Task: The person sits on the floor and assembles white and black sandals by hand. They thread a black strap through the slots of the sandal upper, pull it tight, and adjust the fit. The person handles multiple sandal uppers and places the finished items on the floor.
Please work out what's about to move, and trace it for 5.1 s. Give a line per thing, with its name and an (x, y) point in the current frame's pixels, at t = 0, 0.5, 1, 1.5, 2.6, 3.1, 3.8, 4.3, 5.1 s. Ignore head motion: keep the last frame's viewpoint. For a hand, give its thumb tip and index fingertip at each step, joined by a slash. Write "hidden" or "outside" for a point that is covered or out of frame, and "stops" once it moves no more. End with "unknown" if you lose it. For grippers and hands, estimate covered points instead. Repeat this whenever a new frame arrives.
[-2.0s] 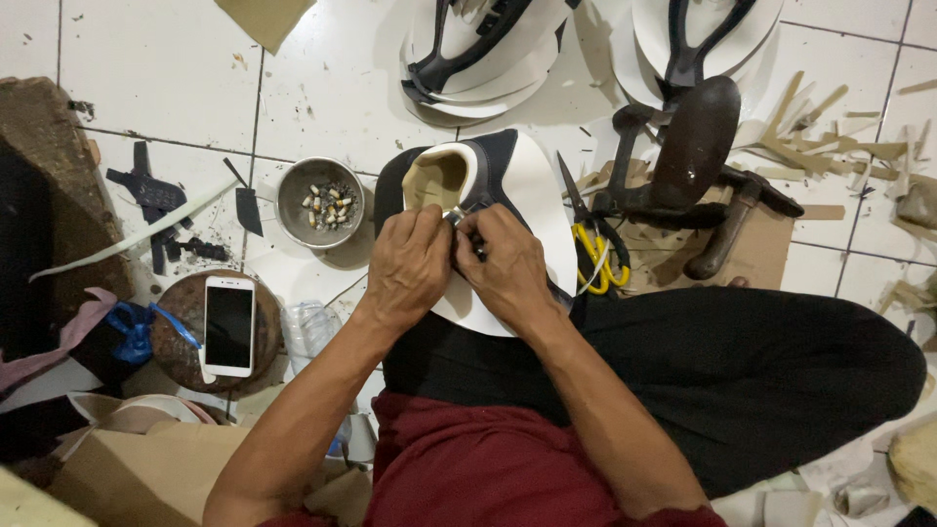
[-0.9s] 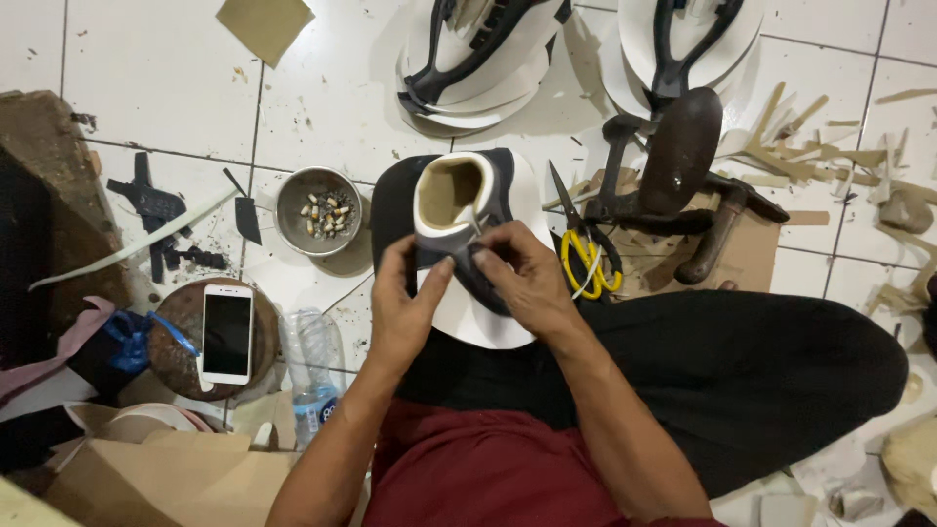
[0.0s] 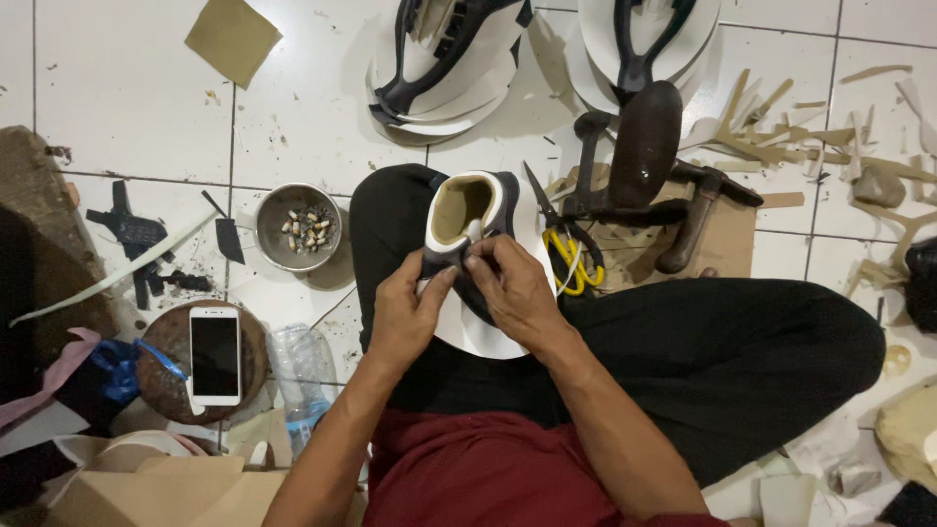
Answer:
left hand: (447, 273)/(446, 255) (459, 270)/(462, 257) (461, 259)/(460, 256) (461, 257)/(456, 255) (468, 267)/(465, 261) (462, 261)/(466, 247) (464, 254)/(460, 253) (467, 282)/(447, 248) (471, 281)/(475, 254)
right hand: (473, 260)/(472, 254) (475, 264)/(473, 259) (475, 262)/(471, 257) (468, 260)/(470, 254) (483, 262)/(471, 248) (477, 257)/(473, 250) (477, 258)/(473, 251) (489, 270)/(487, 261) (496, 277)/(500, 273)

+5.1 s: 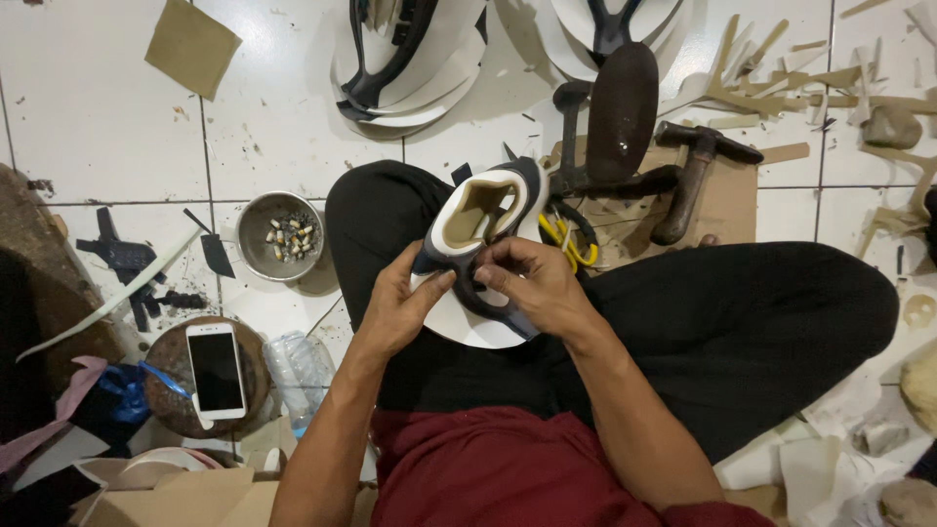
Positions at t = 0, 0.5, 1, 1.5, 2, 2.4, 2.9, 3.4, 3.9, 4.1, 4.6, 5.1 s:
white and black shoe upper: (477, 256) (477, 257) (475, 255) (468, 248) (479, 255) (480, 252) (481, 251) (478, 254) (497, 244) (498, 246) (496, 247) (363, 200)
left hand: (452, 276)/(454, 247) (452, 276)/(456, 256) (456, 272)/(455, 251) (429, 251)/(422, 224) (430, 244)/(396, 194) (493, 263)/(478, 245) (482, 255)/(481, 252) (469, 240)/(461, 207) (510, 275)/(499, 244) (512, 282)/(503, 248) (517, 283)/(509, 245) (408, 274)/(461, 232)
right hand: (475, 270)/(479, 266) (480, 266)/(482, 265) (481, 267)/(481, 261) (540, 225)/(556, 188) (524, 252)/(526, 220) (523, 255)/(527, 226) (522, 257)/(525, 225) (525, 235)/(521, 221) (543, 241)/(539, 216) (541, 237)/(536, 211) (539, 240)/(533, 213) (589, 250)/(591, 232)

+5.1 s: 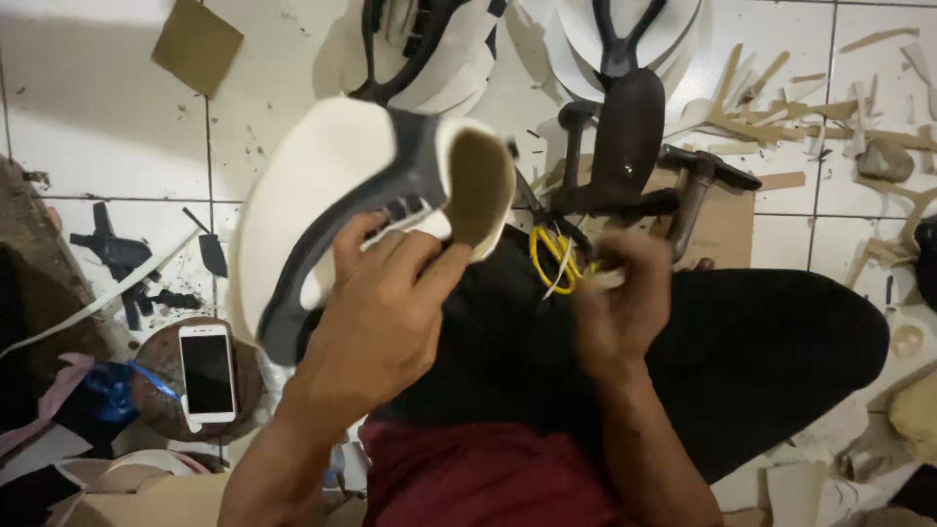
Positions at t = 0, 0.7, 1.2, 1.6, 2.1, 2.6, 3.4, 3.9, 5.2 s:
white and black shoe upper: (373, 212) (455, 221) (437, 221) (434, 235) stops
left hand: (413, 288)/(469, 248) (431, 280)/(416, 251) (438, 289)/(435, 276) (422, 277)/(392, 251) (460, 306)/(447, 281) (447, 286)/(448, 276) (453, 282)/(451, 277) stops
right hand: (595, 272)/(596, 254) (479, 308)/(486, 290) (486, 287)/(494, 277) (458, 282)/(465, 268) (460, 282)/(467, 276) (457, 278)/(456, 267) (463, 281)/(459, 275) (461, 283)/(460, 272) (465, 277)/(464, 266)

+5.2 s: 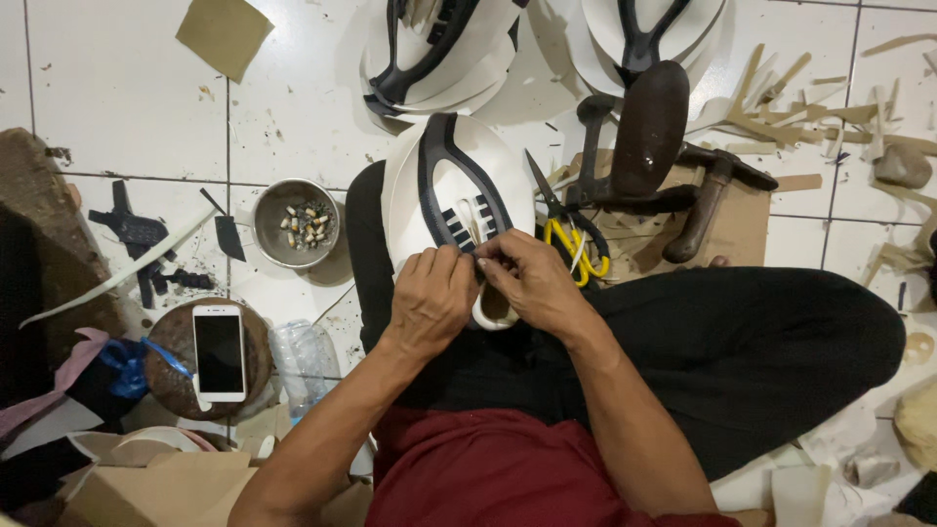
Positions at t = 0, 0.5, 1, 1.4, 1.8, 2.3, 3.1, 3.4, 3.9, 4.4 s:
white and black shoe upper: (458, 218) (461, 216) (462, 215) (462, 214) (459, 223) (453, 231) (461, 233) (459, 233) stops
left hand: (466, 264)/(463, 269) (460, 255)/(464, 266) (464, 253)/(465, 264) (467, 258)/(468, 268) (457, 275)/(428, 245) (478, 298)/(439, 260) (473, 290)/(466, 284) (474, 284)/(466, 278) (463, 295)/(431, 264) (454, 281)/(449, 270)
right hand: (480, 264)/(479, 254) (479, 261)/(483, 254) (482, 259)/(485, 250) (485, 260)/(485, 250) (486, 269)/(485, 258) (492, 272)/(489, 272) (494, 287)/(491, 288) (490, 281)/(490, 280) (480, 286)/(485, 273) (474, 281)/(473, 270)

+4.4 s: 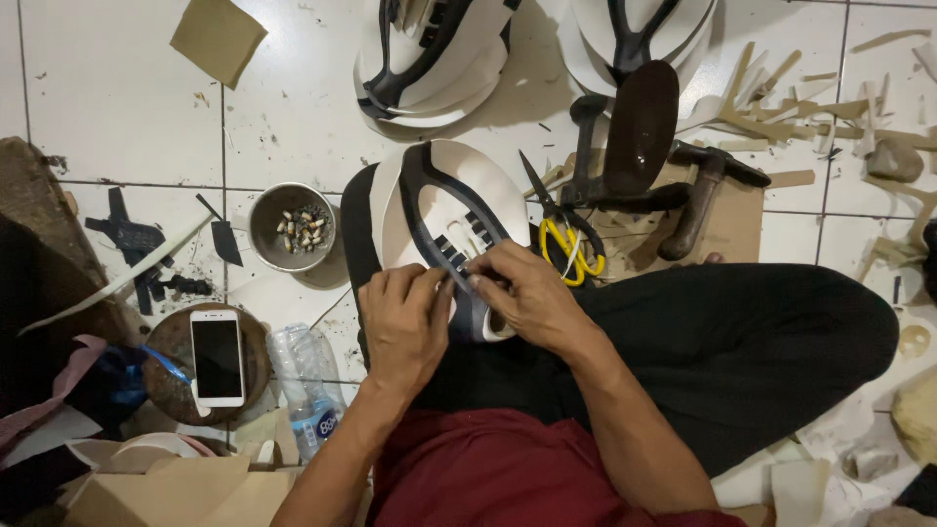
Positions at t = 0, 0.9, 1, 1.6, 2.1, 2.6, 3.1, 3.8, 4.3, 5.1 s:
white and black shoe upper: (449, 239) (453, 234) (454, 235) (455, 232) (457, 230) (459, 230) (457, 231) (457, 232) (479, 237) (482, 241)
left hand: (451, 282)/(445, 271) (461, 265)/(462, 264) (460, 266)/(461, 268) (458, 261)/(455, 267) (457, 263)/(456, 268) (459, 262)/(458, 272) (463, 267)/(462, 268) (444, 280)/(383, 239) (474, 285)/(460, 268) (459, 275)/(424, 242)
right hand: (470, 282)/(469, 271) (469, 275)/(472, 271) (471, 274)/(471, 269) (468, 269)/(472, 263) (467, 264)/(473, 261) (469, 267)/(475, 261) (476, 268)/(478, 262) (492, 272)/(486, 261) (499, 285)/(499, 284) (496, 279)/(496, 275)

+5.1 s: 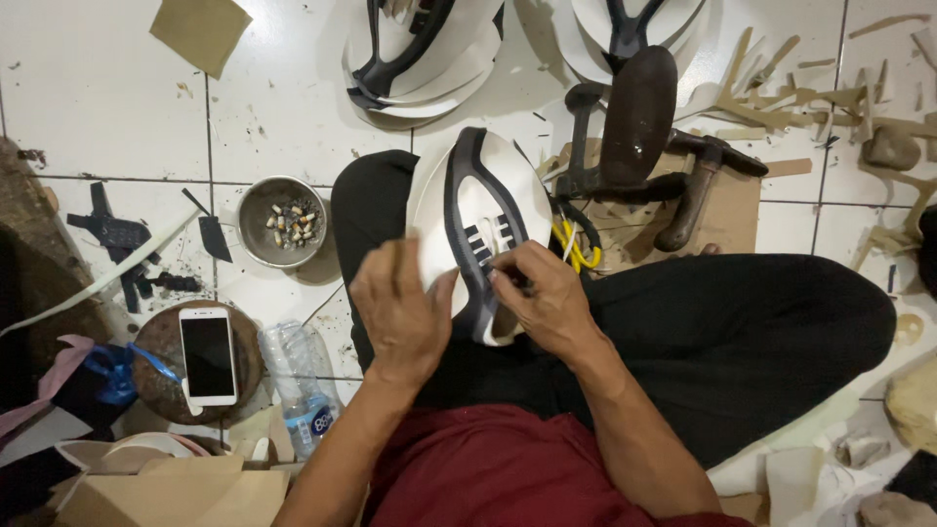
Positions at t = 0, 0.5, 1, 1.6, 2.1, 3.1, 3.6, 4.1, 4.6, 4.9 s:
left hand: (455, 269)/(418, 236) (484, 281)/(481, 274) (473, 271)/(474, 270) (468, 288)/(469, 286) (463, 295)/(471, 284) (461, 281)/(459, 278) (428, 281)/(380, 251) (459, 276)/(455, 266) (459, 265)/(461, 266) (459, 264)/(460, 266)
right hand: (492, 273)/(492, 268) (489, 273)/(489, 266) (493, 273)/(491, 264) (515, 272)/(505, 281) (501, 291)/(500, 289) (497, 282)/(492, 266) (475, 279)/(479, 259) (468, 272)/(478, 259) stops

